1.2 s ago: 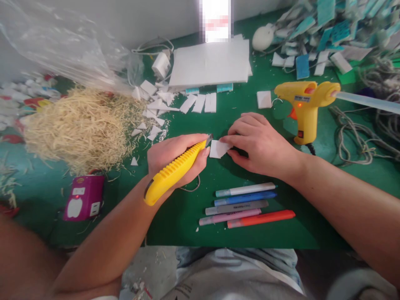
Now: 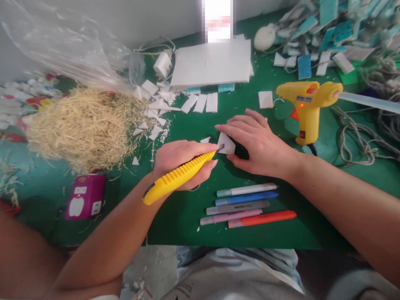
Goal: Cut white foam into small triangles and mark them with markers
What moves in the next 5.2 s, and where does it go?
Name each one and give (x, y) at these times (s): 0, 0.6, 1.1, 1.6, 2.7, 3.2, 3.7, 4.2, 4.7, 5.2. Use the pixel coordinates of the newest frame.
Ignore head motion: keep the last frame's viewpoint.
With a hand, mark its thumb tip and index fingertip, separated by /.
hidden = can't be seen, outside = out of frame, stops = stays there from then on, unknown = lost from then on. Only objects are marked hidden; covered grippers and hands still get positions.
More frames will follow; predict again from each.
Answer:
yellow utility knife: (181, 175) (195, 168) (198, 170) (199, 170) (199, 170) (198, 171) (196, 171) (188, 174) (191, 169) (191, 173)
left hand: (213, 157)/(220, 152) (224, 156)/(229, 148) (228, 159)/(234, 151) (225, 156)/(231, 150) (225, 155)/(230, 149) (223, 156)/(231, 152) (222, 156)/(232, 154) (218, 157)/(228, 154) (220, 156)/(228, 151) (220, 160)/(232, 157)
right hand: (229, 153)/(213, 130) (230, 149)/(219, 139) stops

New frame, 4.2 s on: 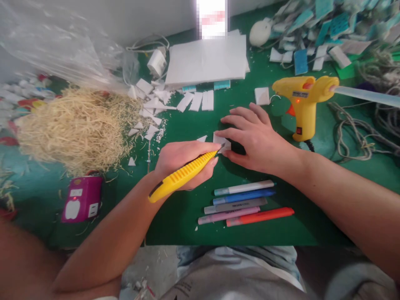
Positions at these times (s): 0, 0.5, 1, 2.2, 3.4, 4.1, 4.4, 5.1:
yellow utility knife: (184, 174) (187, 169) (187, 173) (185, 173) (184, 174) (193, 172) (190, 176) (194, 170)

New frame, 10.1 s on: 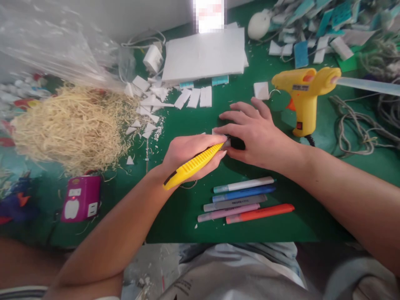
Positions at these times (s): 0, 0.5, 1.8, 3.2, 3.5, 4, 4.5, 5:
yellow utility knife: (194, 165) (190, 166) (187, 169) (185, 170) (184, 172) (182, 174) (177, 175) (171, 179)
left hand: (222, 149)/(231, 145) (219, 149)/(227, 147) (216, 151)/(228, 150) (215, 153)/(223, 152) (215, 155)/(222, 153) (213, 154)/(220, 153) (210, 155)/(216, 154) (207, 156)/(214, 156)

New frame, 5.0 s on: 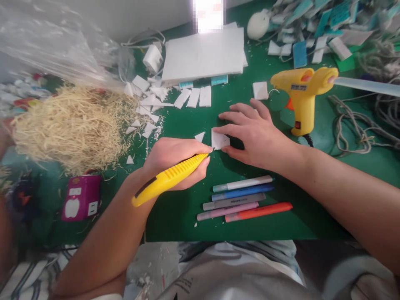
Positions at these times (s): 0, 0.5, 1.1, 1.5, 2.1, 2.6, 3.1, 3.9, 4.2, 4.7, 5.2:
yellow utility knife: (171, 178) (180, 168) (183, 164) (188, 168) (180, 175) (172, 179) (190, 167) (191, 167) (190, 164) (188, 161) (194, 164)
left hand: (206, 155)/(213, 156) (212, 148)/(219, 145) (215, 147)/(220, 142) (217, 152)/(226, 149) (211, 155)/(217, 154) (206, 156)/(211, 153) (218, 148)/(224, 142) (220, 151)/(228, 144) (219, 150)/(224, 143) (217, 147)/(222, 139) (221, 148)/(229, 146)

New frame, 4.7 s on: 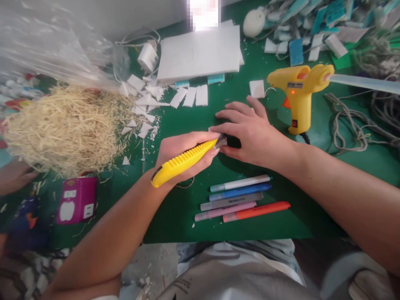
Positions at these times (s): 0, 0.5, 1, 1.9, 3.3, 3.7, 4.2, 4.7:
yellow utility knife: (184, 162) (190, 165) (189, 168) (168, 175) (190, 167) (185, 166) (180, 156) (169, 145)
left hand: (213, 146)/(219, 139) (218, 147)/(226, 146) (216, 150)/(226, 151) (203, 156)/(210, 155) (219, 149)/(228, 148) (214, 149)/(221, 147) (198, 136)/(202, 124) (192, 125)/(186, 97)
right hand: (217, 144)/(208, 134) (220, 143)/(209, 133) (221, 143)/(208, 135) (220, 144)/(209, 133) (219, 144)/(209, 133) (219, 143)/(209, 133) (223, 143)/(210, 127) (218, 135)/(207, 123)

